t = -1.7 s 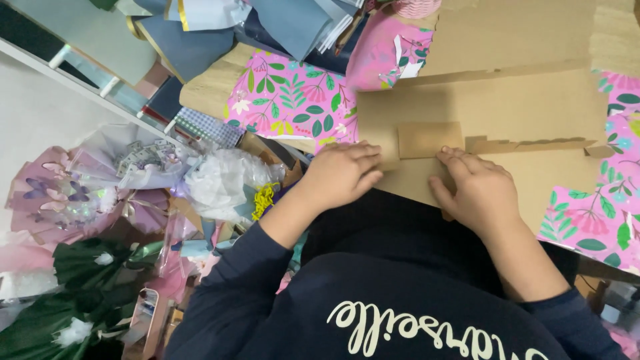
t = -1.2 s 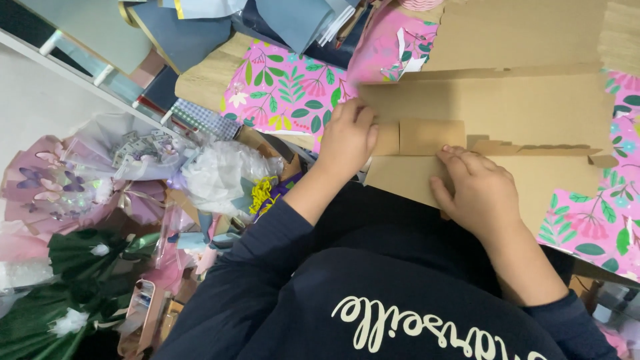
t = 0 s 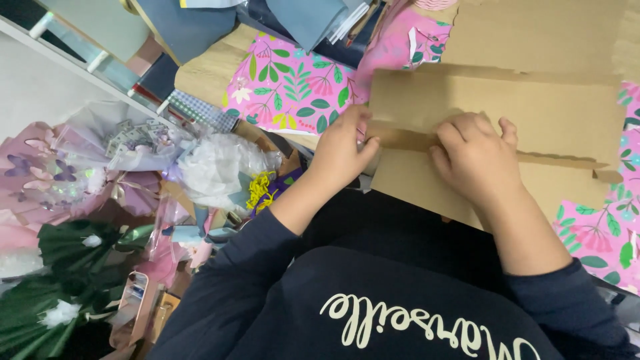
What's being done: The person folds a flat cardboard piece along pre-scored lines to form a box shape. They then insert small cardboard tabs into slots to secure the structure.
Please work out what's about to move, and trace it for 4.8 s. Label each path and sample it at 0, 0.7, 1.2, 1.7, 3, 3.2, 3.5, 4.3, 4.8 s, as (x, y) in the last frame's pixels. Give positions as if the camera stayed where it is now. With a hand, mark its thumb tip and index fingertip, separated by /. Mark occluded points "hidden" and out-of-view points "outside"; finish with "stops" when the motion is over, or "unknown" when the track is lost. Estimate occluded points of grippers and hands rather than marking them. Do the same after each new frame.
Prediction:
brown die-cut cardboard box blank: (490, 120) (531, 118) (557, 124) (555, 128) (557, 121) (555, 119) (555, 119) (564, 123) (565, 119)
left hand: (378, 142)/(370, 114) (444, 156)/(441, 135) (469, 158)/(462, 162) (489, 169)/(495, 161) (477, 180)/(488, 175) (477, 181)/(483, 179) (471, 180)/(477, 178) (488, 183)/(490, 178) (470, 174)/(482, 162)
right hand: (437, 149)/(441, 137) (451, 165)/(448, 164) (488, 174)/(475, 180) (514, 180)/(495, 183) (509, 174)/(495, 182) (502, 178)/(492, 184) (502, 181)/(491, 183) (508, 183)/(502, 190) (508, 173)/(504, 181)

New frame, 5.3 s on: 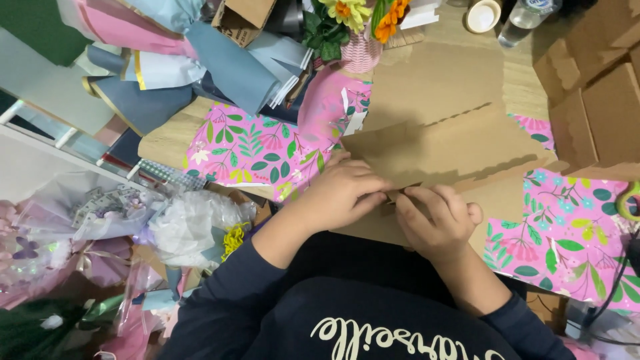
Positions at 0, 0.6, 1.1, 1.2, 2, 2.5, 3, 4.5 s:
brown die-cut cardboard box blank: (440, 157) (444, 139) (436, 133) (437, 132) (442, 123) (451, 115) (474, 125) (482, 129)
left hand: (385, 194)/(389, 192) (410, 185)/(408, 173) (385, 190)/(384, 175) (382, 191)/(381, 175) (382, 176)/(387, 164) (405, 155)/(394, 142) (419, 164)/(403, 159) (422, 172)/(410, 184)
right hand: (408, 191)/(395, 197) (425, 172)/(424, 177) (398, 184)/(399, 176) (396, 185)/(394, 175) (399, 171)/(402, 166) (421, 167)/(417, 161) (452, 163)/(449, 159) (453, 183)/(454, 193)

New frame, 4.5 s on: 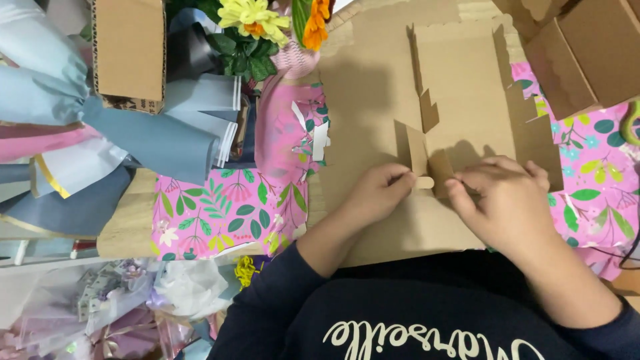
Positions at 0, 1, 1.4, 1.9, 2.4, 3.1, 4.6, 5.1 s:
brown die-cut cardboard box blank: (465, 110) (430, 101) (429, 102) (425, 105) (430, 102) (445, 103) (444, 108) (450, 103)
left hand: (413, 175)/(405, 192) (405, 174)/(404, 175) (408, 177)/(407, 178) (406, 178)/(404, 184) (405, 176)/(401, 185) (404, 180)/(403, 188) (412, 198)/(399, 198) (414, 181)/(396, 189)
right hand: (452, 183)/(455, 190) (430, 185)/(444, 191) (430, 187)/(448, 191) (430, 187)/(448, 194) (426, 188)/(441, 191) (424, 199)/(430, 191) (428, 189)/(420, 192) (417, 181)/(408, 183)

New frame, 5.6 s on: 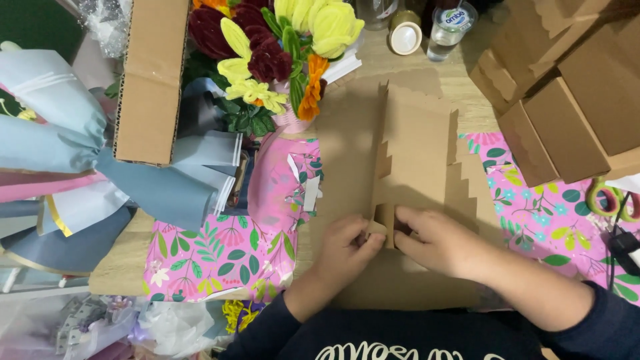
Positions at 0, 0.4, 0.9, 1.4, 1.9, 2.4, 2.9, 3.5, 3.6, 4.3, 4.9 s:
brown die-cut cardboard box blank: (417, 170) (414, 168) (421, 167) (423, 160) (409, 155) (395, 159) (404, 162) (429, 175) (433, 177) (434, 177) (423, 174)
left hand: (381, 230)/(369, 243) (379, 224)/(365, 240) (370, 226)/(376, 229) (370, 217)/(365, 223) (376, 224)/(358, 239) (370, 213)/(357, 230) (393, 234)/(396, 243) (428, 255)/(429, 253) (430, 254)/(428, 260) (443, 252)/(447, 244) (430, 245)/(435, 241)
right hand: (399, 235)/(397, 240) (387, 240)/(390, 244) (386, 236)/(402, 240) (382, 229)/(391, 231) (395, 233)/(405, 242) (396, 236)/(396, 236) (424, 237)/(410, 224) (450, 245)/(448, 252) (452, 249)/(449, 254) (482, 229)/(478, 238) (462, 230)/(462, 239)

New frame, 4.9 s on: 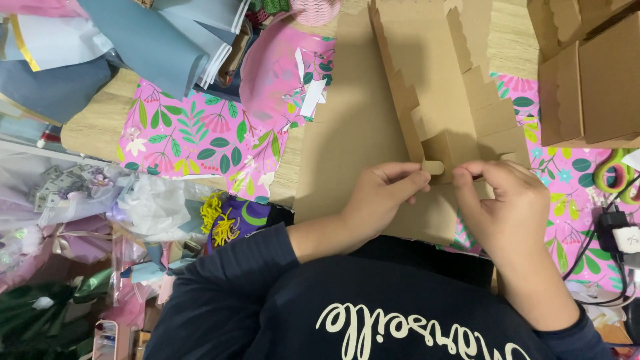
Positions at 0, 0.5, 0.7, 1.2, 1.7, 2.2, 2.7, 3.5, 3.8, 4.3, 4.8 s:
brown die-cut cardboard box blank: (445, 95) (436, 89) (436, 90) (427, 92) (425, 86) (425, 81) (429, 77) (428, 80) (429, 78) (432, 80) (408, 85)
left hand: (425, 174)/(432, 174) (422, 175)/(427, 179) (422, 176)/(427, 178) (416, 178)/(422, 180) (410, 169)/(416, 175) (406, 166)/(400, 165) (393, 158)/(384, 148) (385, 161)/(392, 152) (394, 146)/(395, 153) (394, 164)/(403, 161) (339, 156)/(346, 161)
right hand: (464, 166)/(461, 175) (456, 168)/(448, 168) (457, 171)/(447, 168) (452, 170)/(440, 169) (437, 164)/(429, 157) (426, 162)/(416, 160) (407, 156)/(409, 161) (406, 164)/(391, 165) (408, 161)/(394, 166) (396, 160)/(397, 158) (464, 164)/(464, 150)

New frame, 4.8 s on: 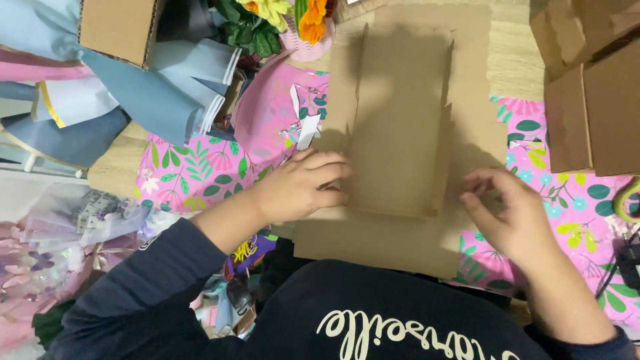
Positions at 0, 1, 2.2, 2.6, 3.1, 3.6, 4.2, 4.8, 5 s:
brown die-cut cardboard box blank: (400, 122) (401, 127) (406, 139) (408, 145) (407, 137) (433, 131) (416, 145) stops
left hand: (335, 194)/(342, 200) (340, 205)/(339, 204) (310, 177)/(327, 176) (405, 227)/(400, 189) (383, 218)/(386, 209) (406, 221)/(409, 213) (410, 212)/(421, 183) (429, 207)/(428, 192) (443, 195)/(430, 186)
right hand: (467, 197)/(466, 182) (444, 233)/(447, 188) (420, 255)/(409, 221) (452, 195)/(457, 172) (453, 174)/(451, 152) (454, 171)/(459, 165) (445, 196)/(426, 193) (431, 189)/(441, 190) (426, 190)/(439, 187)

